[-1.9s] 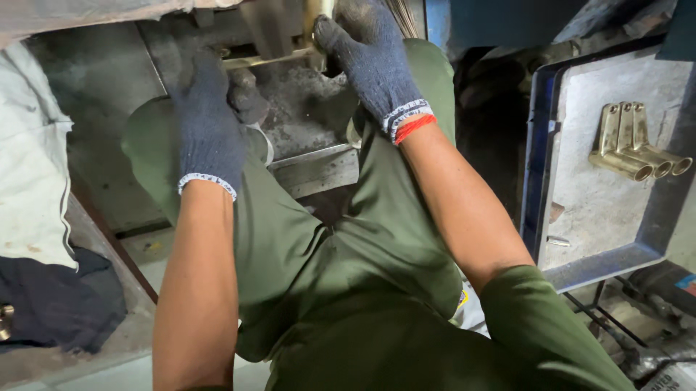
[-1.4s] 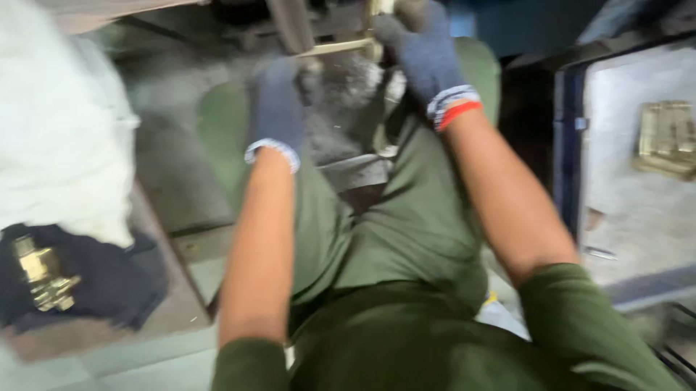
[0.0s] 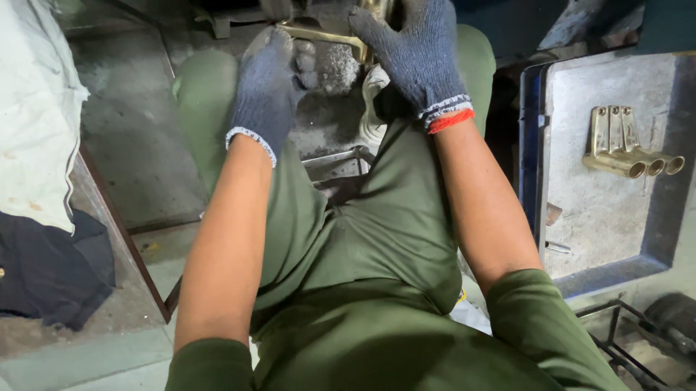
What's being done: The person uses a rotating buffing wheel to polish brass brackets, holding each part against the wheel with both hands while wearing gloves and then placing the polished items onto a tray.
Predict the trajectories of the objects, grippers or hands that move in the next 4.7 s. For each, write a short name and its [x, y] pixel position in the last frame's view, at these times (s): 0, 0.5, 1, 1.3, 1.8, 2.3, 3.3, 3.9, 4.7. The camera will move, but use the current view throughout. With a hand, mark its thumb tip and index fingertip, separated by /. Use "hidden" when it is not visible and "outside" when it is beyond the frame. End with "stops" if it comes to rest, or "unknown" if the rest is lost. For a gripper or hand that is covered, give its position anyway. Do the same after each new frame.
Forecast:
brass bracket with tube and flat arm: [350, 40] [338, 37] [358, 59] [337, 23] [380, 170] [381, 213] [320, 109] [302, 53] [300, 96]
left hand: [284, 32]/[297, 35] [278, 25]/[289, 28] [281, 62]/[296, 45] [273, 36]/[285, 39] [288, 151]/[288, 111] [299, 168]/[299, 132] [275, 31]/[302, 32] [286, 48]/[293, 38] [278, 76]/[290, 53]
right hand: [354, 17]/[377, 0] [338, 14]/outside [369, 69]/[384, 17] [339, 10]/outside [388, 200]/[415, 151] [390, 258]/[418, 207] [353, 103]/[357, 95] [331, 20]/[329, 28] [336, 83]/[338, 84]

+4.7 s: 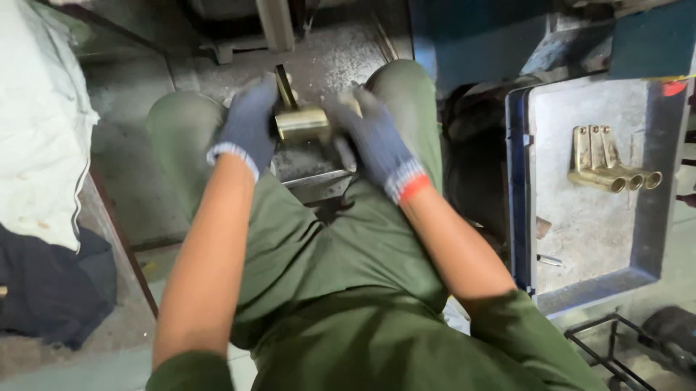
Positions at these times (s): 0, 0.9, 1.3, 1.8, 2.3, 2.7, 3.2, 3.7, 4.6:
brass bracket with tube and flat arm: [300, 119] [303, 92] [298, 79] [316, 144] [344, 254] [326, 155] [308, 129] [312, 151] [337, 216]
left hand: [279, 101]/[291, 81] [287, 74]/[294, 73] [283, 63]/[293, 53] [282, 121]/[289, 95] [301, 188]/[306, 154] [287, 109]/[304, 96] [275, 63]/[297, 66] [275, 81]/[291, 79] [309, 172]/[321, 151]
right hand: [334, 108]/[335, 109] [333, 66]/[330, 78] [330, 43]/[322, 60] [357, 134]/[350, 136] [385, 259]/[373, 228] [348, 150]/[351, 144] [328, 118]/[332, 123] [337, 140]/[333, 150] [361, 208]/[354, 199]

